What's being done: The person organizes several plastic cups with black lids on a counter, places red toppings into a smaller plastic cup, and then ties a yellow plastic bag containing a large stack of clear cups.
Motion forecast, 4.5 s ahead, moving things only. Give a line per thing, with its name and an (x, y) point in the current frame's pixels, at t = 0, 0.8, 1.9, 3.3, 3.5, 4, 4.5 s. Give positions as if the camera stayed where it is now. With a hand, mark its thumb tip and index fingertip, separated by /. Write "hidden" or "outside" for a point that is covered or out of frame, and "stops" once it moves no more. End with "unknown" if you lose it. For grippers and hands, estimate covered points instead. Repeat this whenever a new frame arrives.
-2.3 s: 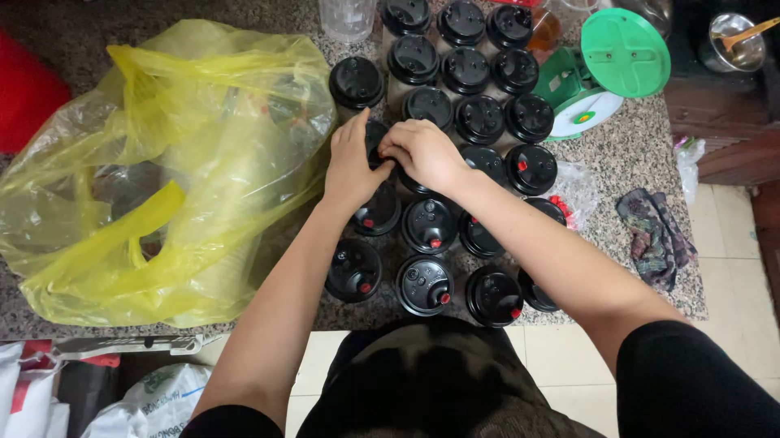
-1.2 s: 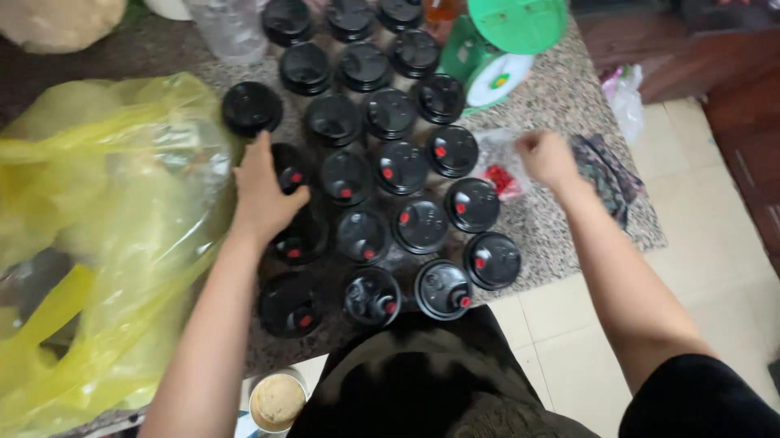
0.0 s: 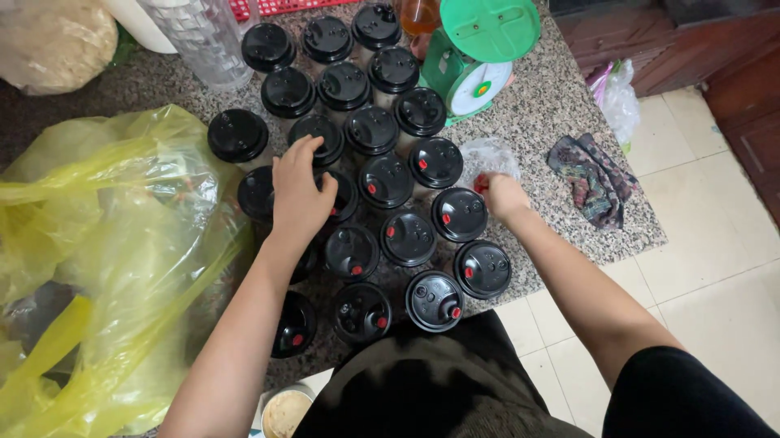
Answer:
red lid stopper: (480, 183) (427, 107) (399, 111) stops
red lid stopper: hidden hidden hidden hidden hidden (469, 179) (489, 171)
small clear bag of red stoppers: (489, 165) (477, 177) (477, 177) (476, 167) stops
left hand: (326, 177)/(318, 139) (338, 181)/(330, 149) (337, 177)/(331, 152) (391, 115)/(392, 118) (391, 117)/(392, 119) (390, 117)/(391, 118) (355, 125)/(367, 110)
right hand: (484, 192)/(479, 187) (439, 107)/(435, 108) (480, 139)/(487, 139) (467, 202)/(465, 197) (465, 199)/(467, 198) (461, 201)/(459, 191) (484, 176)/(494, 172)

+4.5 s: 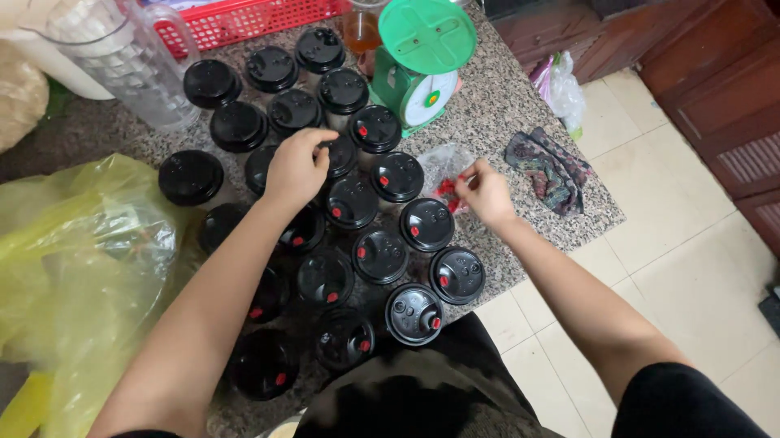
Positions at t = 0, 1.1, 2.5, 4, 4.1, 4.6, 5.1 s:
red lid stopper: (462, 179) (322, 146) (318, 158) stops
left hand: (323, 152)/(334, 136) (318, 194)/(303, 161) (312, 195)/(313, 157) (312, 192)/(299, 157) stops
right hand: (458, 184)/(467, 179) (325, 159)/(327, 149) (368, 132)/(376, 132) (368, 132)/(376, 133) (368, 132)/(377, 134) (369, 127)/(378, 129) (369, 134)/(377, 130)

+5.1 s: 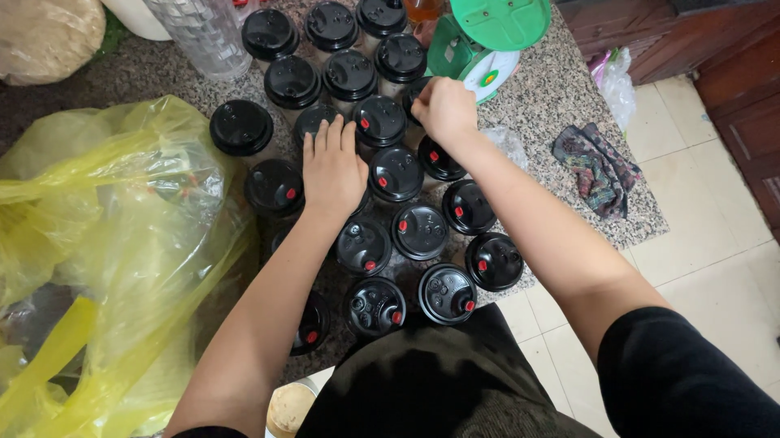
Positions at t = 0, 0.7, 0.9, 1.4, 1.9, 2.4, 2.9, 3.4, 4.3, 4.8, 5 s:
red lid stopper: hidden hidden hidden hidden hidden (484, 171) (493, 131) (321, 149) stops
small clear bag of red stoppers: (507, 147) (507, 147) (507, 147) (507, 147) (507, 151) (495, 158) (501, 174) (501, 174) (501, 174) (501, 174) (506, 167)
left hand: (357, 159)/(348, 121) (358, 159)/(348, 121) (357, 159)/(347, 123) (395, 138)/(402, 100) (409, 138)/(416, 101) (410, 142)/(416, 106) (346, 138)/(339, 102) (312, 181)/(312, 144) (313, 187)/(314, 143) (298, 190)/(287, 175) (306, 202)/(292, 202)
right hand: (417, 105)/(425, 101) (446, 101)/(455, 94) (494, 123)/(500, 125) (486, 177)/(488, 168) (480, 177)/(488, 169) (489, 174)/(493, 173) (498, 132)/(500, 135) (324, 144)/(330, 144) (397, 121)/(396, 114) (513, 188)/(512, 183) (492, 187)/(494, 184)

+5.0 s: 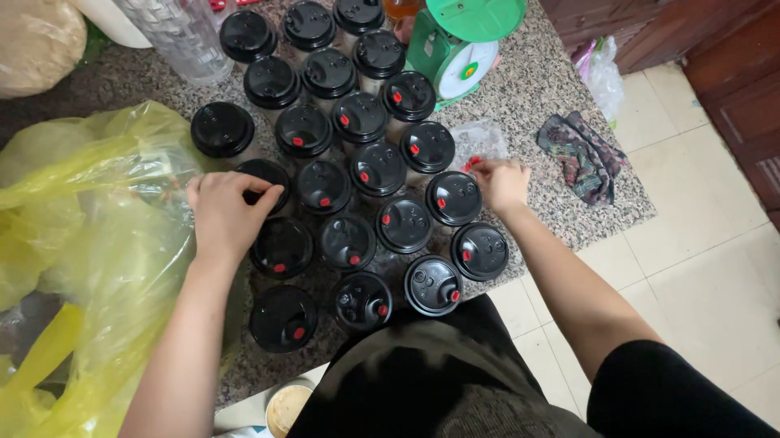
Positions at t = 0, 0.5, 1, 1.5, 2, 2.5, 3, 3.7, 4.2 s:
red lid stopper: (474, 164) (472, 159) (295, 122) (226, 138) (229, 139) hidden hidden (217, 133) (217, 133)
left hand: (278, 192)/(266, 193) (279, 196)/(268, 200) (234, 159)/(220, 133) (233, 160)/(215, 130) (234, 157)/(220, 130) (226, 136)/(218, 134) (228, 138)/(226, 138) (271, 140)/(267, 121) (303, 170)/(293, 141)
right hand: (474, 174)/(477, 171) (478, 160)/(483, 159) (310, 125)/(304, 122) (232, 135)/(226, 129) (241, 138)/(242, 133) (374, 130)/(372, 114) (477, 126)/(477, 118) (462, 163)/(462, 159) (459, 171)/(465, 157)

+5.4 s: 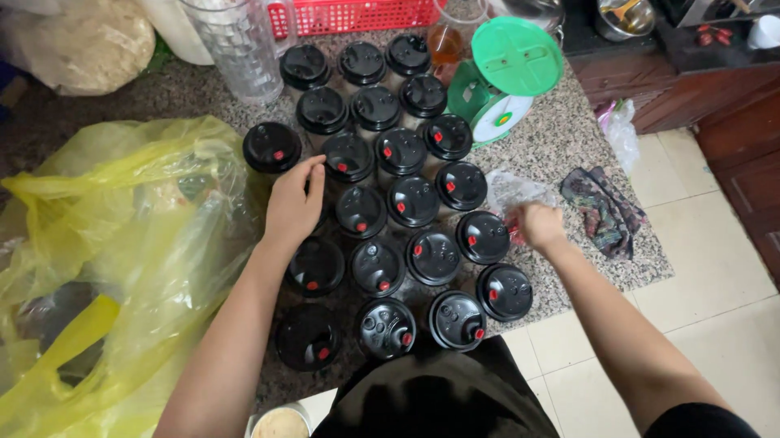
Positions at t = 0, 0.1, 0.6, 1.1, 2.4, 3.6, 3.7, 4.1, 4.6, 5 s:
red lid stopper: hidden (523, 211) (501, 102) (325, 114) (315, 115) stops
red lid stopper: hidden hidden hidden hidden hidden (420, 113) (387, 101) (357, 97) hidden hidden
small clear bag of red stoppers: (518, 198) (519, 198) (510, 195) (510, 195) (514, 194) (498, 213) stops
yellow plastic bag of clear cups: (128, 277) (128, 277) (128, 277) (128, 277) (128, 277) (128, 277) (128, 277) (104, 283) (109, 278) (100, 270)
left hand: (319, 166)/(321, 158) (320, 165)/(325, 160) (322, 163)/(330, 160) (317, 165)/(322, 160) (313, 163)/(323, 163) (258, 301)/(268, 271) (265, 294)/(269, 261) (256, 288)/(256, 264) (281, 292)/(282, 268) (281, 293)/(270, 258)
right hand: (512, 213)/(516, 213) (514, 207)/(520, 211) (502, 107)/(500, 100) (325, 112)/(326, 114) (495, 226)/(499, 223) (424, 113)/(426, 114) (391, 101)/(393, 105) (357, 94)/(366, 101) (348, 92)/(366, 96) (354, 103)/(367, 98)

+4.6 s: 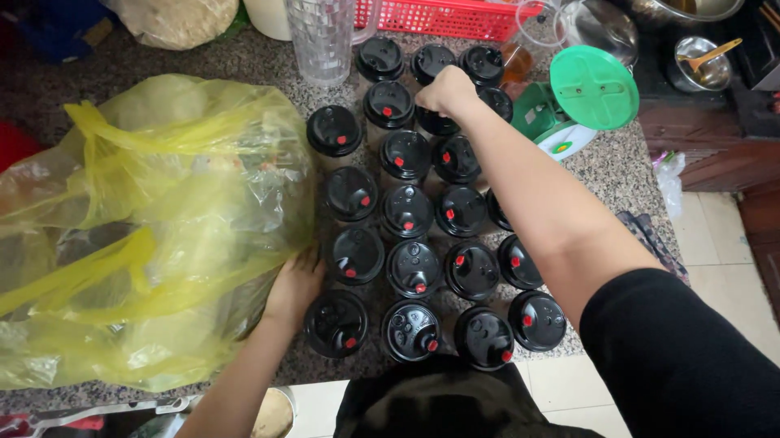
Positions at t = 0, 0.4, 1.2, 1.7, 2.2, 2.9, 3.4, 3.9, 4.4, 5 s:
small clear bag of red stoppers: (591, 258) (591, 258) (591, 258) (586, 223) (566, 229) (548, 244) (548, 244) (548, 244) (548, 244) (558, 227)
yellow plastic bag of clear cups: (156, 234) (151, 225) (164, 221) (170, 219) stops
left hand: (314, 281)/(318, 257) (315, 282)/(311, 245) (307, 249)/(314, 229) (304, 263)/(310, 227) (304, 254)/(314, 227) (306, 273)/(313, 242) (309, 277)/(316, 233) (306, 275)/(313, 238) (306, 281)/(313, 236) (310, 258)/(306, 251)
right hand: (420, 99)/(437, 105) (424, 110)/(437, 107) (575, 176)/(572, 177) (528, 243)/(539, 232) (563, 213)/(562, 215) (492, 100)/(492, 106) (479, 101)/(486, 111) (473, 106)/(487, 108) (507, 84)/(507, 107) (541, 254)/(548, 244)

